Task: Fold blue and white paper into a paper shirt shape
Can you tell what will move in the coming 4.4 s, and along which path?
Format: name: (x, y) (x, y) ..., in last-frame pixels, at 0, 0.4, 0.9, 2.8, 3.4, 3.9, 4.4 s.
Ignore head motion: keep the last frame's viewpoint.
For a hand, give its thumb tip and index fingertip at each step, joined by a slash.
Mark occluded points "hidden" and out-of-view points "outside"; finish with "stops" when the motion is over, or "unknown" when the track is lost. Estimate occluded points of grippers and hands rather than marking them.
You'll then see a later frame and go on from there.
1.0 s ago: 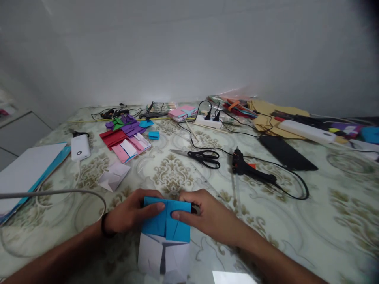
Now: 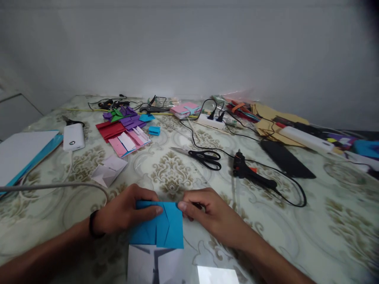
blue and white folded paper: (156, 245) (158, 236) (159, 241) (170, 222) (162, 246) (164, 251) (162, 255)
left hand: (164, 207)/(150, 219) (163, 202)/(150, 214) (164, 207)/(157, 219) (166, 212)/(165, 219) (163, 225)/(141, 229) (167, 230)/(144, 234) (165, 217)/(154, 232)
right hand: (175, 201)/(189, 220) (183, 190)/(181, 196) (172, 202)/(187, 218) (168, 218)/(173, 229) (165, 239)/(182, 243) (166, 230)/(190, 233) (165, 223)/(190, 234)

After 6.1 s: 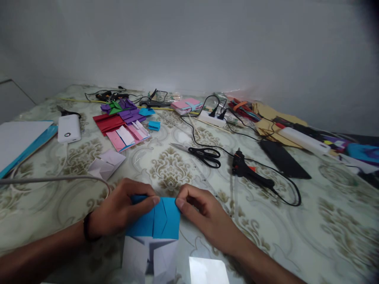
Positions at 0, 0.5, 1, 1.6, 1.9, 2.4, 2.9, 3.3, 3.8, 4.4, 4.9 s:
blue and white folded paper: (152, 237) (155, 225) (169, 184) (166, 186) (159, 198) (157, 203) (166, 231) (161, 246) (156, 254) (156, 244) (155, 244)
left hand: (159, 199)/(153, 213) (157, 189)/(155, 197) (149, 174)/(151, 171) (148, 173)/(150, 163) (144, 172)/(144, 158) (157, 186)/(156, 168) (164, 206)/(162, 203) (165, 211)/(158, 225) (164, 217)/(160, 227) (163, 207)/(156, 219) (163, 206)/(157, 219)
right hand: (174, 198)/(183, 213) (173, 199)/(190, 214) (186, 184)/(191, 196) (185, 181)/(189, 191) (179, 189)/(185, 200) (177, 193)/(187, 206) (175, 197)/(182, 208) (168, 207)/(172, 218) (171, 215)/(179, 225) (174, 204)/(179, 215) (174, 205)/(179, 215)

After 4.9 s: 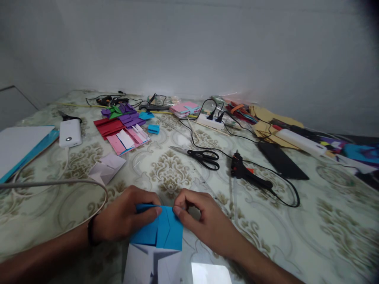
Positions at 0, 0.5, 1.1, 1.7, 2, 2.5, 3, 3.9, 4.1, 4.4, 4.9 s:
blue and white folded paper: (156, 247) (156, 247) (156, 247) (156, 246) (158, 249) (156, 249) (155, 248) (157, 240) (158, 238) (158, 239) (160, 231)
left hand: (163, 208)/(157, 221) (163, 208)/(156, 221) (161, 208)/(156, 219) (161, 209)/(156, 221) (165, 211)/(162, 220) (164, 211)/(161, 222) (162, 208)/(159, 220) (160, 199)/(157, 212) (161, 199)/(156, 213) (162, 199)/(155, 215) (160, 194)/(156, 209)
right hand: (174, 208)/(178, 217) (173, 206)/(177, 216) (174, 207)/(179, 217) (173, 207)/(178, 217) (172, 209)/(175, 218) (171, 209)/(174, 218) (172, 207)/(175, 216) (176, 197)/(182, 213) (175, 196)/(181, 212) (175, 197)/(183, 214) (174, 197)/(187, 215)

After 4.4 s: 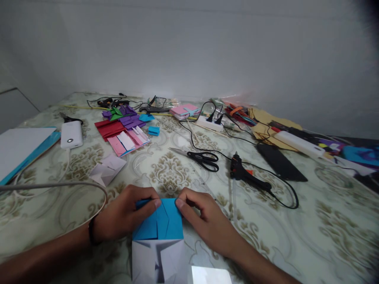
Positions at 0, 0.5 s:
blue and white folded paper: (158, 240) (160, 232)

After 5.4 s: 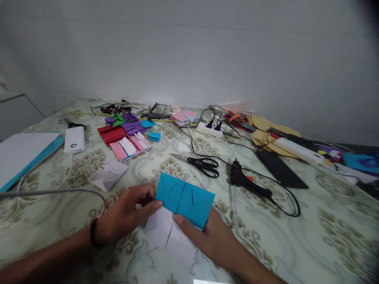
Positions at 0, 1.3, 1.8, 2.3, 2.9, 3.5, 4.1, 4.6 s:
blue and white folded paper: (179, 215) (171, 225) (165, 218) (164, 221) (165, 232) (168, 230) (163, 235) (161, 231)
right hand: (174, 215)/(161, 203) (178, 212)/(200, 232) (185, 198)/(196, 223) (176, 203)/(186, 225) (174, 206)/(177, 222) (177, 202)/(185, 220) (174, 208)/(182, 222) (175, 212)/(188, 223)

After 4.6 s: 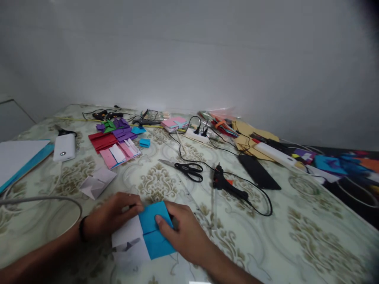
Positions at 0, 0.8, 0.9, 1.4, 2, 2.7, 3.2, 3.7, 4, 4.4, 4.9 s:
blue and white folded paper: (143, 235) (155, 200) (160, 191) (158, 193) (153, 213) (155, 210) (154, 239) (148, 178) (126, 146) (132, 152) (137, 148)
left hand: (143, 207)/(133, 219) (134, 186)/(134, 178) (132, 186)/(133, 175) (132, 190)/(137, 190) (133, 193)/(138, 192) (134, 194)/(139, 197) (136, 195)/(139, 201) (128, 205)/(131, 211) (116, 172)/(117, 168) (105, 166)/(108, 159) (105, 165)/(108, 160)
right hand: (157, 217)/(168, 227) (169, 190)/(170, 179) (172, 186)/(173, 176) (170, 190)/(167, 180) (165, 206)/(156, 196) (164, 203)/(157, 207) (161, 218)/(153, 226) (160, 170)/(156, 169) (136, 142)/(135, 141) (139, 147)/(139, 148) (143, 144)/(144, 146)

